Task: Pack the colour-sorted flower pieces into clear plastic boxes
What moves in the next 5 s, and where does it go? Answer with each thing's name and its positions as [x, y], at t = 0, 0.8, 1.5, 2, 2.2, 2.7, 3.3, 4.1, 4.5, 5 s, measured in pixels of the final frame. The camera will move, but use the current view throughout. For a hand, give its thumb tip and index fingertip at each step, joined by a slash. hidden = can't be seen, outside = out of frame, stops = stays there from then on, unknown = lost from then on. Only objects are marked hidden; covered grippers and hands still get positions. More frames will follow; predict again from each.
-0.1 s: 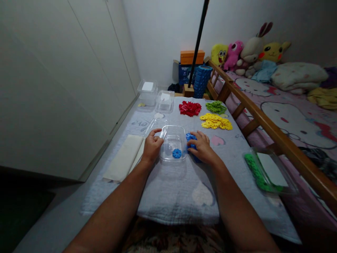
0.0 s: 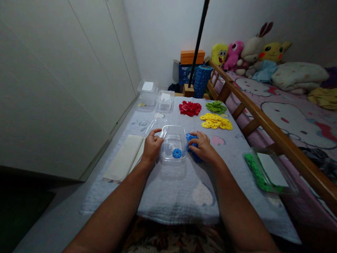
blue flower piece: [192, 146] [176, 153] stops
blue flower piece: hidden hidden hidden [194, 144] [194, 139] [170, 151] [170, 154] [170, 154] [170, 154] hidden
blue flower piece: hidden hidden hidden hidden hidden hidden hidden [191, 135] [172, 147] [167, 153]
right hand: [190, 147]/[187, 146] [178, 151]/[175, 153] [191, 143]/[189, 140] [192, 147]/[191, 145] [195, 138]/[196, 139] [172, 146]/[170, 149] [189, 130]/[186, 130] [192, 133]/[192, 135] [175, 145]/[172, 145] [170, 148]/[168, 154]

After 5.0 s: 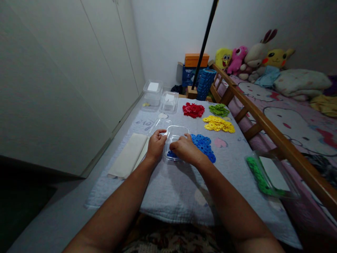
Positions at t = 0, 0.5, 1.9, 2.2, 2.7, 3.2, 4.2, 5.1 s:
blue flower piece: hidden [202, 144] [181, 149] [181, 150] [181, 148] [181, 148] hidden hidden
right hand: [174, 148]/[172, 153] [202, 147]/[200, 141] [183, 146]/[181, 147] [183, 145]/[181, 146] [210, 139]/[207, 136] unknown

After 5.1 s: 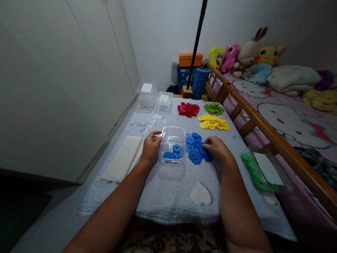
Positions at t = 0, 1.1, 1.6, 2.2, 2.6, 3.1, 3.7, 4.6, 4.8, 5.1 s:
blue flower piece: [203, 144] [176, 148] [177, 148] [177, 148] [177, 148] [177, 148] hidden hidden hidden hidden
blue flower piece: hidden hidden hidden [199, 142] [196, 142] [194, 135] [177, 150] stops
right hand: [203, 145]/[204, 146] [180, 146]/[178, 147] [201, 133]/[198, 132] [197, 143]/[198, 140] [198, 141]/[199, 140] [195, 135]/[198, 135] [178, 148]/[178, 149] [187, 141]/[185, 136] [190, 142]/[189, 137] [193, 142]/[194, 137]

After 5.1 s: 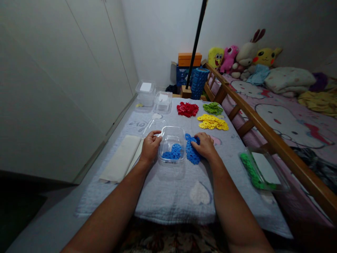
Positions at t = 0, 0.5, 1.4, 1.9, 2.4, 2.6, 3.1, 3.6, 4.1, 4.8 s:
blue flower piece: hidden [199, 142] [181, 140] [177, 146] [177, 147] [177, 147] [177, 147] hidden hidden hidden
blue flower piece: hidden hidden hidden hidden hidden [187, 136] [189, 135] [173, 144] [173, 147] [168, 146]
right hand: [192, 142]/[193, 137] [198, 142]/[198, 141] [186, 139]/[185, 140] [181, 141]/[179, 142] [189, 139]/[186, 133] [188, 140]/[184, 134] [193, 134]/[190, 134] [178, 143]/[176, 144] [177, 143]/[174, 143] [203, 140]/[202, 134]

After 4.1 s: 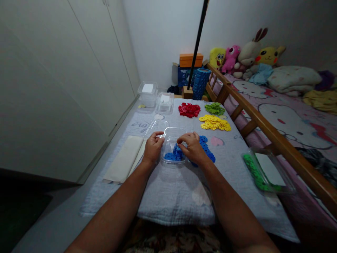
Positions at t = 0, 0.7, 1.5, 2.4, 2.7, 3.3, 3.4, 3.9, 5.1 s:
blue flower piece: hidden [206, 138] [182, 140] [180, 148] [180, 148] [180, 148] [180, 148] hidden hidden
blue flower piece: hidden hidden hidden hidden hidden [199, 141] [198, 141] [177, 145] hidden
right hand: [179, 144]/[176, 144] [206, 141]/[204, 134] [186, 140]/[185, 138] [195, 135]/[192, 136] [206, 136]/[203, 133] [199, 143]/[199, 142] [199, 141]/[200, 142] [182, 144]/[181, 144] [201, 140]/[197, 134]

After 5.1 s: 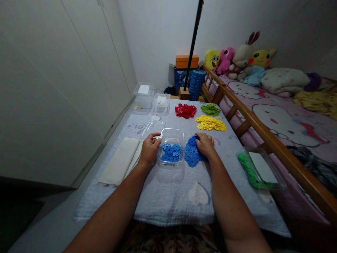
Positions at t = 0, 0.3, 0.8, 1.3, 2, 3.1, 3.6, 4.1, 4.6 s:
blue flower piece: [197, 138] [200, 138] [202, 139] [173, 145] hidden hidden hidden hidden hidden
blue flower piece: hidden hidden hidden hidden [196, 140] [174, 146] [174, 145] hidden hidden
right hand: [197, 140]/[194, 134] [200, 139]/[198, 138] [204, 137]/[204, 138] [177, 145]/[174, 144] [194, 139]/[193, 137] [179, 143]/[177, 144] [180, 143]/[176, 141] [196, 141]/[195, 139] [196, 138]/[195, 139]

